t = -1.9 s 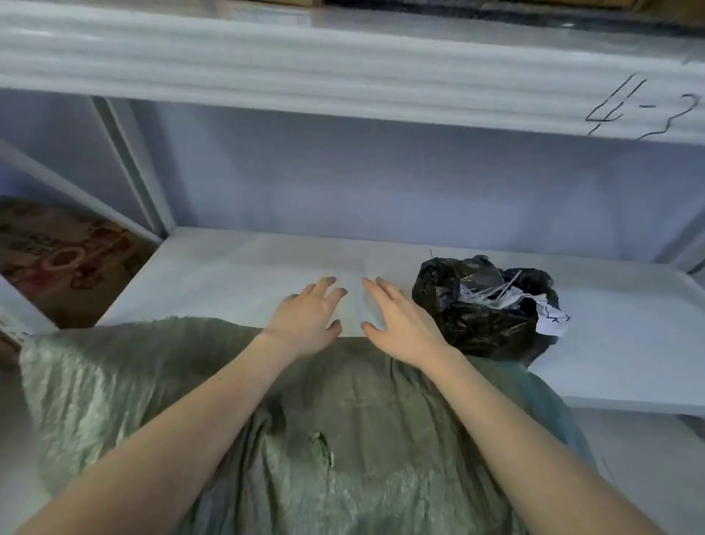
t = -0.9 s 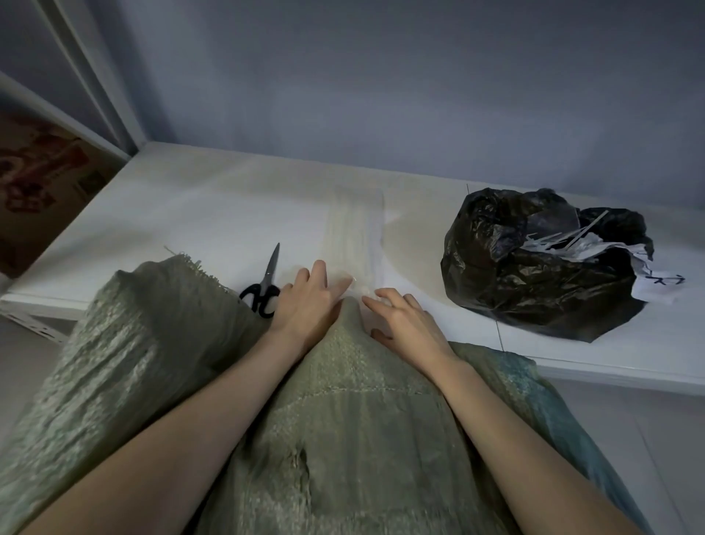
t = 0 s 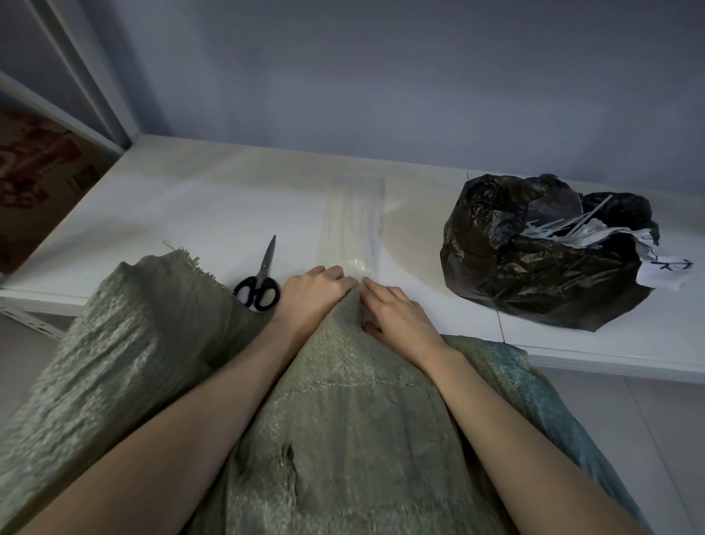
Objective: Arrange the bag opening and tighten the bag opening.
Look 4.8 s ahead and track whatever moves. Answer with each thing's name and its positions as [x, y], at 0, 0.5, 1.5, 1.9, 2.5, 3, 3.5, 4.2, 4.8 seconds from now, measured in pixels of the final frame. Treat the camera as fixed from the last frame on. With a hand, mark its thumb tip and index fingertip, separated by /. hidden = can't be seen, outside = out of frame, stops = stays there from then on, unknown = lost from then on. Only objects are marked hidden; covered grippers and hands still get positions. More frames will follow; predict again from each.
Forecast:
green woven sack: [331, 419] [331, 419] [331, 419] [340, 449] [333, 438] [333, 436] [364, 379] [381, 357] [387, 358]
white zip tie: hidden hidden [565, 254] [631, 394] [602, 344] [587, 345] outside outside outside
left hand: [349, 288]/[354, 276] [343, 284]/[344, 268] [626, 141]/[583, 140] [490, 410]/[451, 321] [461, 381]/[402, 303] [434, 364]/[382, 290] [337, 197]/[360, 154] [556, 166]/outside [516, 163]/[388, 160]
right hand: [366, 319]/[354, 282] [366, 318]/[354, 286] [518, 219]/[474, 254] [613, 396]/[600, 428] [580, 376]/[595, 364] [549, 404]/[574, 383] [647, 313]/outside outside/[581, 211] [618, 286]/outside

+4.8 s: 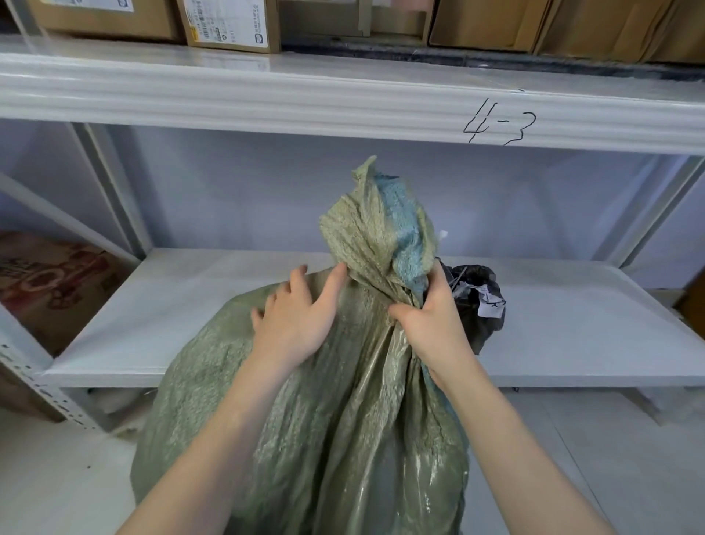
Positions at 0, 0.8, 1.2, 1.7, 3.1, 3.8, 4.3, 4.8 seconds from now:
green woven sack: [336, 381] [360, 385] [358, 382] [359, 385] [362, 384] [355, 406] [342, 402] [340, 403]
white zip tie: [439, 247] hidden hidden hidden hidden hidden [425, 277] [417, 296]
left hand: [345, 266]/[314, 264] [367, 258]/[404, 271] [333, 257]/[320, 267] [365, 297]/[368, 261] [349, 252]/[353, 253] [403, 335]/[395, 300] [375, 316]/[357, 298] [362, 305]/[367, 307]
right hand: [391, 303]/[397, 260] [370, 295]/[379, 267] [388, 296]/[403, 266] [377, 291]/[391, 261] [364, 297]/[376, 262] [367, 284]/[377, 259] [402, 275]/[398, 296] [428, 273]/[409, 291]

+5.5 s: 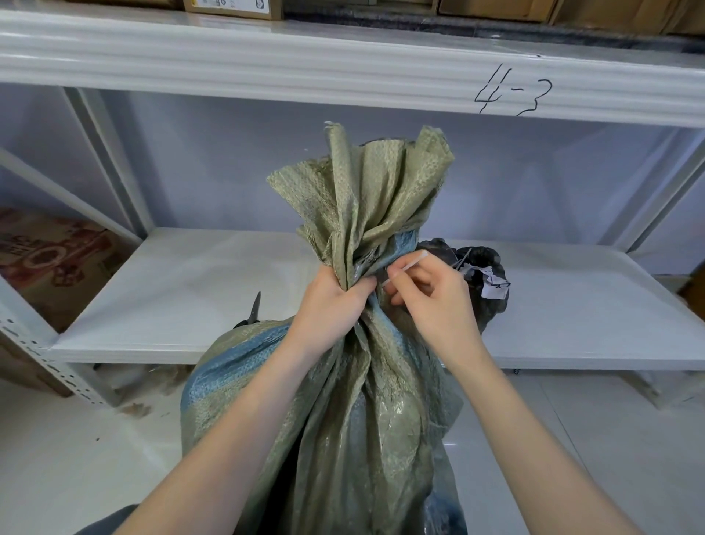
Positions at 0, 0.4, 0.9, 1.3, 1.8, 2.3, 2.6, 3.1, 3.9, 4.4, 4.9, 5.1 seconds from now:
green woven sack: [342, 381] [342, 383] [343, 386] [346, 391] [345, 390] [342, 394] [350, 396] [359, 396] [354, 396] [351, 398] stops
white zip tie: [397, 274] [392, 274] [388, 268] [410, 273] [377, 270] [369, 285] [368, 284] [383, 284] [371, 291] [377, 286] [386, 275] [388, 275]
left hand: [381, 272]/[381, 257] [371, 274]/[378, 268] [379, 268]/[365, 271] [378, 270]/[380, 248] [366, 260]/[363, 266] [364, 283]/[344, 279] [366, 279]/[353, 293] [382, 284]/[379, 289] [337, 277]/[354, 265] [391, 298]/[381, 290] [371, 258]/[383, 270] [374, 271]/[375, 270]
right hand: [393, 267]/[389, 273] [404, 254]/[383, 274] [384, 268]/[384, 285] [385, 266]/[397, 282] [379, 274]/[375, 275] [362, 292]/[365, 289] [362, 291]/[360, 276] [376, 290]/[380, 284] [364, 296]/[361, 287] [372, 291]/[372, 284] [382, 281]/[378, 275] [387, 280]/[381, 274]

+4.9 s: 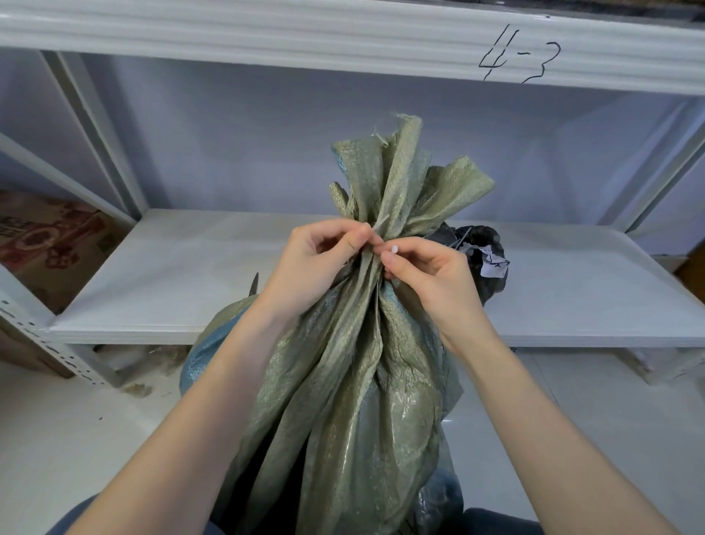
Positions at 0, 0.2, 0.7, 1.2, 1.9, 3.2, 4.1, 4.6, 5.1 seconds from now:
white zip tie: [386, 249] [388, 249] [385, 252] [385, 255] [385, 257] [384, 262] [382, 261] [399, 265] [389, 263]
left hand: [371, 232]/[383, 244] [374, 246]/[375, 245] [379, 252]/[386, 251] [377, 254]/[382, 253] [378, 251]/[383, 252] [387, 262]/[391, 254] [373, 265]/[367, 263] [379, 270]/[379, 267] [367, 269]/[369, 268]
right hand: [382, 256]/[377, 250] [387, 256]/[381, 249] [386, 258]/[377, 251] [380, 261]/[373, 244] [380, 263]/[370, 249] [384, 256]/[385, 267] [403, 254]/[396, 263] [382, 262]/[387, 279] [394, 258]/[401, 275]

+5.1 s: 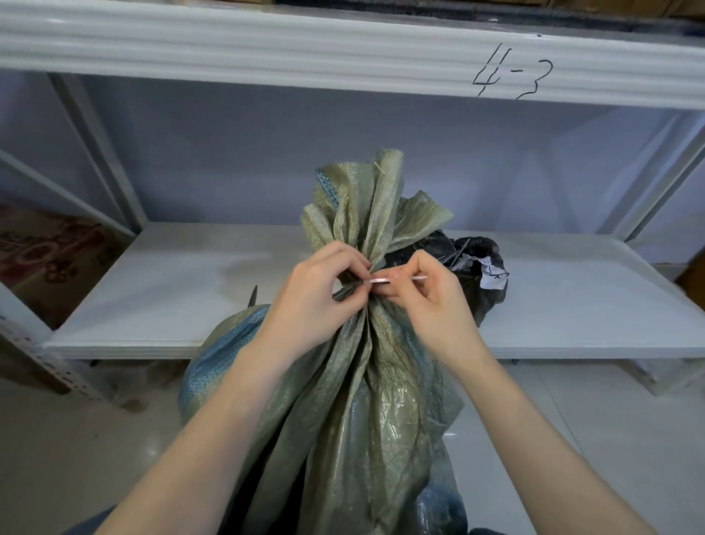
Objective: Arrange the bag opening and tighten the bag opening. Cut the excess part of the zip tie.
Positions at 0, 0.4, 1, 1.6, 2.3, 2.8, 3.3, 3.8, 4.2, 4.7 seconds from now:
green woven sack: [347, 386] [344, 387] [345, 390] [347, 393] [340, 393] [338, 397] [328, 407] stops
white zip tie: [386, 280] [386, 276] [393, 278] [397, 275] [398, 277] [369, 269] [368, 292] stops
black-handled scissors: [252, 298] [252, 298] [252, 298] [252, 298] [252, 298] [252, 298] [252, 298] [252, 298] [252, 298] [238, 305]
left hand: [365, 284]/[367, 283] [365, 284]/[367, 284] [371, 284]/[370, 286] [364, 288]/[365, 289] [359, 288]/[359, 288] [342, 284]/[344, 283] [294, 273]/[303, 258] [227, 285]/[232, 272] [249, 316]/[238, 302] [256, 327]/[242, 305]
right hand: [392, 272]/[399, 290] [370, 283]/[374, 279] [387, 274]/[388, 284] [369, 281]/[372, 282] [385, 274]/[386, 282] [372, 273]/[389, 239] [347, 254]/[351, 207] [273, 284]/[262, 250] [263, 307]/[256, 277] [264, 310]/[260, 281]

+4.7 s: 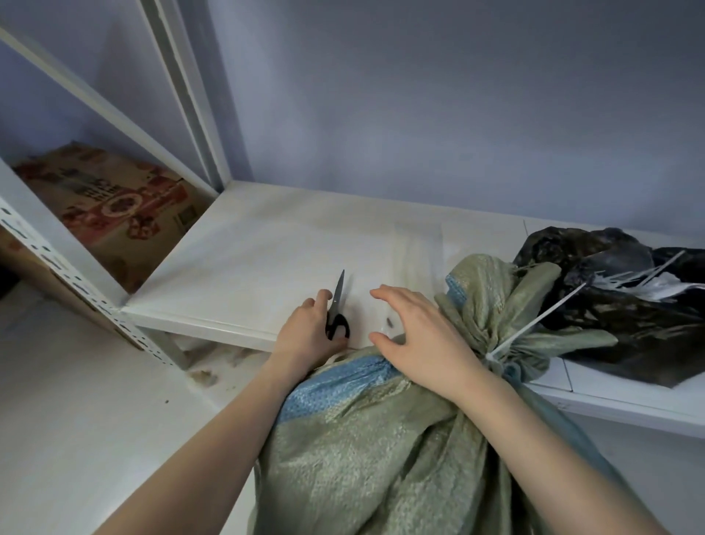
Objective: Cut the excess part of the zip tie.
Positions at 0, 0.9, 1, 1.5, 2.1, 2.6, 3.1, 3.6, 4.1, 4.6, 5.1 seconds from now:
white zip tie: [527, 328] hidden hidden hidden [506, 347] [496, 328] [482, 292] [485, 290] [486, 288] [506, 294] [503, 294]
black-handled scissors: [334, 310] [590, 322] outside hidden outside outside [653, 432] [678, 444] [679, 439] [645, 423] [629, 424]
left hand: [345, 331]/[329, 298] [475, 305]/[473, 285] [525, 319]/[520, 309] [685, 389]/outside [529, 325]/[549, 319] [524, 330]/[529, 320] [507, 299]/[506, 304] [514, 295]/[504, 301] [514, 295]/[508, 302] [545, 301]/[536, 308] [548, 300]/[531, 306]
right hand: [369, 324]/[366, 280] [505, 326]/[488, 314] [557, 341]/[533, 359] [701, 420]/[657, 433] [599, 397]/[606, 422] [587, 409]/[619, 431] [592, 415]/[619, 430] [584, 407]/[620, 415] [597, 398]/[618, 375] [545, 382]/[578, 374] [541, 385]/[573, 370]

